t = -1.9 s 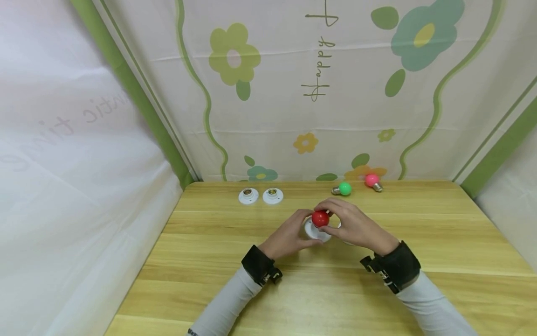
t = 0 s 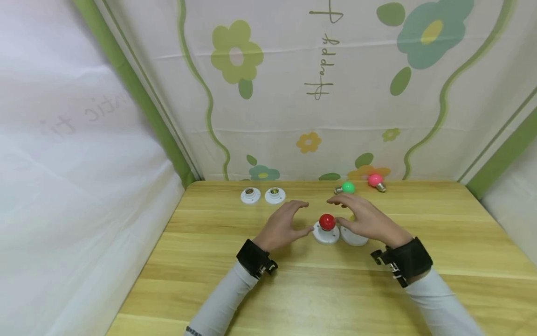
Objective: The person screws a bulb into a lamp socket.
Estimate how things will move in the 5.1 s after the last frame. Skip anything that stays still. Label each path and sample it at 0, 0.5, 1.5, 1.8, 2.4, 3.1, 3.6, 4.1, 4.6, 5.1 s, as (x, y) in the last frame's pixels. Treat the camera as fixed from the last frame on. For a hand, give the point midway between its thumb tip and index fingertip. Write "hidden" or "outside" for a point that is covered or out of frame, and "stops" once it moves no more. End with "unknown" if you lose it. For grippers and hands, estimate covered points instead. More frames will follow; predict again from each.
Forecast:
white lamp socket: (275, 195) (275, 195) (275, 195) (275, 195) (276, 194) (277, 195) (277, 196) (276, 198) (279, 202) (284, 205)
left hand: (311, 218) (297, 200) (281, 192) (278, 193) (278, 197) (279, 200) (279, 198) (278, 200) (283, 204) (288, 207)
right hand: (334, 212) (345, 196) (351, 189) (349, 189) (351, 192) (353, 194) (355, 192) (354, 190) (352, 190) (347, 190)

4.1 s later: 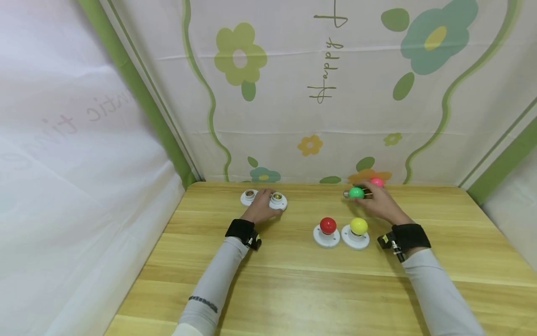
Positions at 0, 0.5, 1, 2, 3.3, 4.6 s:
green light bulb: (355, 193) (354, 194) (350, 193) (337, 197) (318, 207) (315, 212)
white lamp socket: (278, 201) (282, 205) (287, 208) (296, 214) (308, 222) (311, 227)
left hand: (279, 202) (284, 207) (289, 210) (300, 216) (314, 225) (319, 226)
right hand: (355, 193) (353, 194) (348, 194) (336, 199) (319, 209) (314, 215)

